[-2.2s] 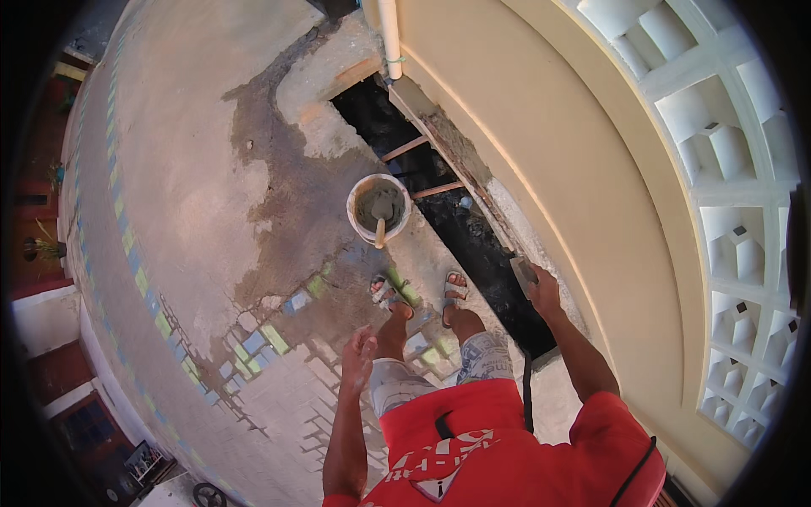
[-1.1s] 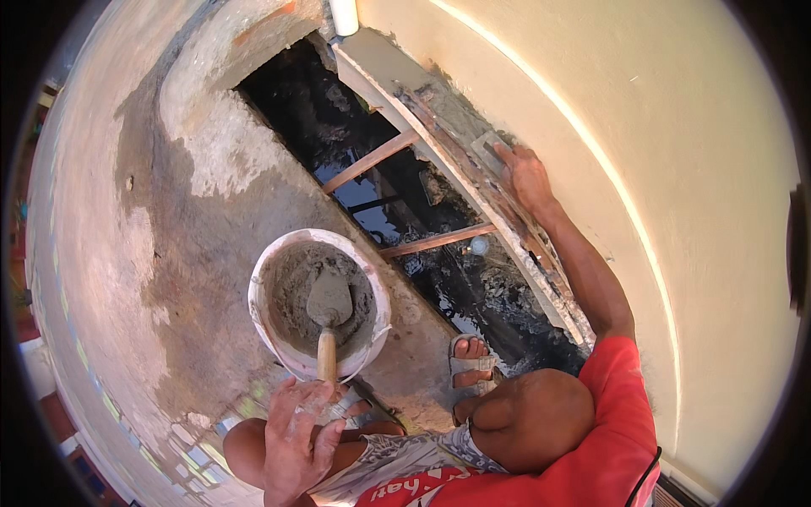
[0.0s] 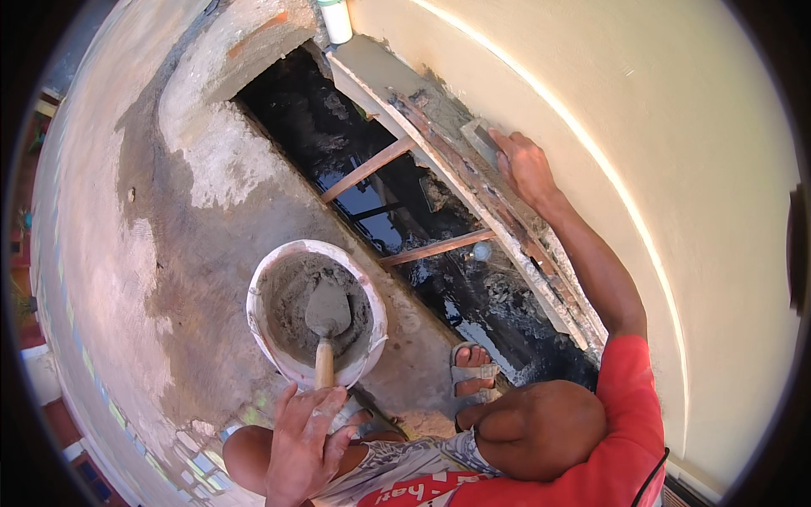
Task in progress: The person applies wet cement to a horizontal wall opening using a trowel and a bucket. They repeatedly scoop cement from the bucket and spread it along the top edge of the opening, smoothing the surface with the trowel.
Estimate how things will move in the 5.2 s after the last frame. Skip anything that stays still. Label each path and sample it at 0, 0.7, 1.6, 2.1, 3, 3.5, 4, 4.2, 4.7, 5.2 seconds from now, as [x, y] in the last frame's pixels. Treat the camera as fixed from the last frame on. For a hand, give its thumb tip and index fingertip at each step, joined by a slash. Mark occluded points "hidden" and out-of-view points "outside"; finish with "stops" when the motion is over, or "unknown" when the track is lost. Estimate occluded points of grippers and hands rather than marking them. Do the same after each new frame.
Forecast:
small rectangular plastering float: [483, 139] [518, 183] [530, 197] [570, 238] [502, 169] [554, 235] [550, 213] [563, 235] [556, 222] [469, 128]
left hand: [353, 433]/[340, 395] [345, 437]/[328, 399] [347, 429]/[342, 394] [334, 427]/[338, 397] [340, 437]/[329, 400] [346, 430]/[341, 394] [352, 426]/[348, 389] [354, 439]/[338, 396] [347, 443]/[342, 400] [347, 457]/[331, 418]
right hand: [505, 156]/[495, 132] [534, 200]/[525, 176] [545, 219]/[539, 196] [577, 257]/[576, 234] [517, 185]/[507, 164] [567, 255]/[561, 234] [565, 234]/[562, 212] [575, 256]/[573, 235] [568, 245]/[565, 224] [485, 143]/[476, 123]

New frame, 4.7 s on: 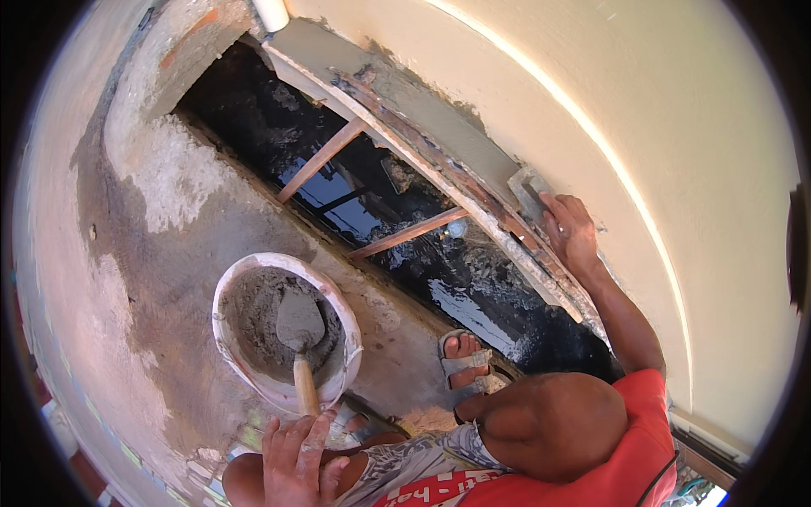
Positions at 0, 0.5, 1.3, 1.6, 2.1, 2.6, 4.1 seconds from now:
small rectangular plastering float: [532, 193] [422, 100] [409, 91] [409, 94] [401, 91] [475, 142] [445, 116]
left hand: [337, 470]/[322, 427] [341, 481]/[316, 447] [346, 486]/[320, 451] [346, 481]/[321, 446] [354, 482]/[327, 444] [350, 479]/[327, 443] [360, 460]/[341, 419]
right hand: [549, 216]/[543, 193] [442, 114]/[429, 94] [429, 104]/[416, 85] [431, 106]/[416, 90] [424, 103]/[407, 85] [495, 161]/[482, 139] [471, 137]/[458, 118]

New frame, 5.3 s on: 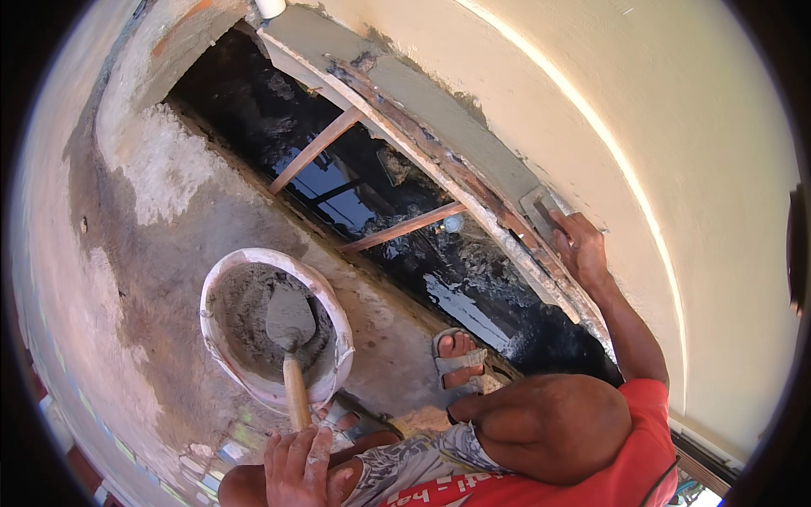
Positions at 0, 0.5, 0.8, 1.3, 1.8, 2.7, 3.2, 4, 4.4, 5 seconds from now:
small rectangular plastering float: [545, 212] [417, 78] [433, 101] [517, 176] [530, 179] [394, 77] [403, 83] [534, 202] [570, 229] [573, 248]
left hand: [347, 470]/[322, 431] [351, 476]/[331, 441] [349, 478]/[328, 439] [347, 474]/[326, 435] [348, 475]/[327, 438] [354, 486]/[331, 452] [355, 483]/[335, 447] [346, 467]/[335, 429] [346, 467]/[331, 427] [340, 465]/[326, 428]
right hand: [559, 231]/[554, 210] [439, 93]/[424, 73] [455, 114]/[442, 93] [537, 198]/[529, 176] [543, 200]/[538, 175] [420, 86]/[401, 70] [428, 96]/[409, 80] [546, 227]/[539, 207] [580, 255]/[576, 237] [585, 270]/[583, 251]

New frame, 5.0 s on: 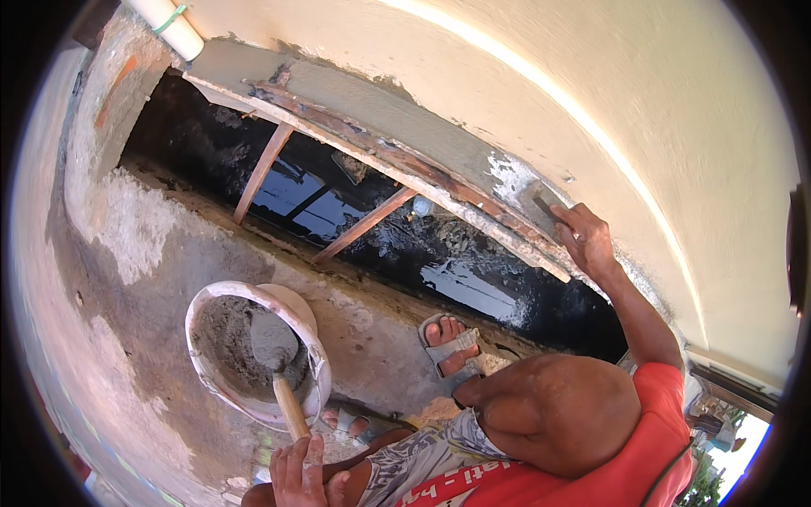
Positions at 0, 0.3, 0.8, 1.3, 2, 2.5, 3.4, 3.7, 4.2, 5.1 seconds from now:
small rectangular plastering float: [542, 205] [490, 162] [546, 204] [521, 194] [338, 78] [424, 125] [466, 121] [450, 117] [458, 113] [406, 119]
left hand: [339, 473]/[316, 439] [331, 466]/[308, 432] [337, 466]/[315, 430] [340, 465]/[316, 428] [359, 484]/[328, 453] [361, 486]/[328, 457] [357, 482]/[326, 449] stops
right hand: [561, 226]/[553, 206] [518, 187]/[505, 166] [564, 228]/[558, 206] [545, 217]/[536, 197] [367, 86]/[346, 72] [452, 136]/[434, 117] [484, 147]/[483, 107] [457, 140]/[465, 120] [456, 136]/[471, 121] [439, 131]/[407, 106]

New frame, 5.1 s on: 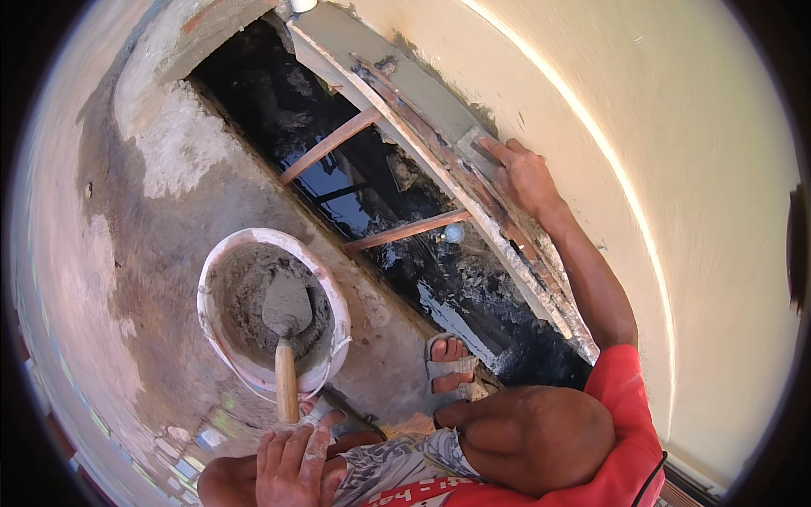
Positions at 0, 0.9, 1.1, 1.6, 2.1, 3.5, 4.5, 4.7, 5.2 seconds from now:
small rectangular plastering float: [480, 150] [535, 199] [506, 165] [458, 128] [542, 219] [551, 225] [414, 79] [414, 83] [476, 145]
right hand: [505, 171]/[486, 139] [553, 227]/[547, 192] [529, 190]/[517, 155] [481, 145]/[460, 118] [556, 247]/[548, 218] [566, 248]/[562, 221] [434, 94]/[417, 74] [438, 97]/[422, 78] [498, 167]/[485, 144]

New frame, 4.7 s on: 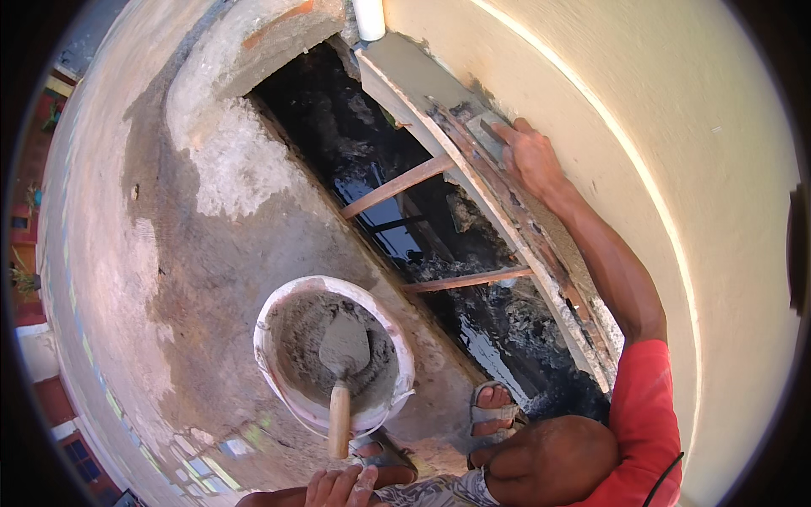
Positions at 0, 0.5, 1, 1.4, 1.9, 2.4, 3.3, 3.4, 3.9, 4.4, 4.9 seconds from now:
small rectangular plastering float: [489, 133] [546, 203] [603, 288] [593, 262] [628, 323] [610, 292] [631, 361] [638, 367] [638, 343] [634, 351] [637, 358]
white bucket of cement: [333, 357] [333, 357] [333, 357] [333, 357] [333, 357] [333, 357] [333, 357] [333, 357] [331, 352] [343, 352] [387, 370]
pointed trowel with wooden handle: [341, 379] [341, 379] [341, 379] [341, 379] [341, 379] [341, 379] [341, 379] [341, 379] [341, 379] [341, 379] [364, 379]
left hand: [374, 506]/[367, 471] [373, 502]/[370, 470] [373, 495]/[376, 462] [376, 497]/[383, 465] [375, 499]/[383, 469] [367, 492]/[364, 458] [217, 417]/[193, 369] [214, 379]/[192, 342] [247, 365]/[254, 337] [263, 367]/[259, 335] [298, 388]/[281, 364]
right hand: [512, 151]/[497, 129] [564, 227]/[554, 203] [613, 315]/[612, 293] [607, 292]/[603, 269] [631, 345]/[644, 320] [601, 301]/[615, 299] [638, 379]/[645, 368] [647, 383]/[652, 372] [641, 363]/[651, 349] [638, 362]/[649, 348] [404, 411]/[409, 385]

